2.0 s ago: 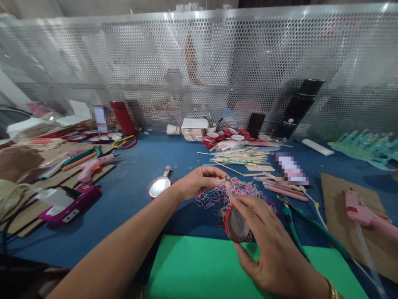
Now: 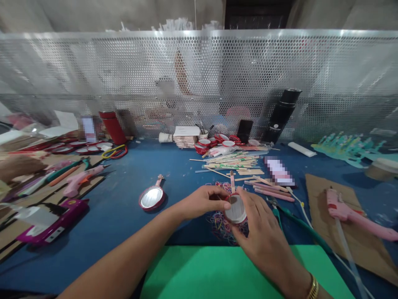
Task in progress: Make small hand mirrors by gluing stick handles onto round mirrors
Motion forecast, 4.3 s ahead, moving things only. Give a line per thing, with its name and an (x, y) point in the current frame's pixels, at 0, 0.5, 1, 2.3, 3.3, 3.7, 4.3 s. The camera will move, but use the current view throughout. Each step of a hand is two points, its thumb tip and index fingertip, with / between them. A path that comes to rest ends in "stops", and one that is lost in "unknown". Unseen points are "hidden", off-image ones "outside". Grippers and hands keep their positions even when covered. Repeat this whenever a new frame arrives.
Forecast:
red-rimmed round mirror with stick handle: (235, 208) (229, 202) (236, 204) (237, 204) (225, 193) (230, 198) (233, 217)
left hand: (234, 208)/(234, 203) (239, 206)/(236, 200) (239, 203)/(235, 194) (226, 181)/(226, 181) (240, 208)/(225, 184) (241, 216)/(228, 188) (220, 180)/(224, 176)
right hand: (237, 219)/(239, 189) (235, 218)/(243, 189) (241, 212)/(239, 199) (241, 213)/(241, 203) (242, 217)/(247, 197) (239, 221)/(239, 198) (241, 216)/(239, 219)

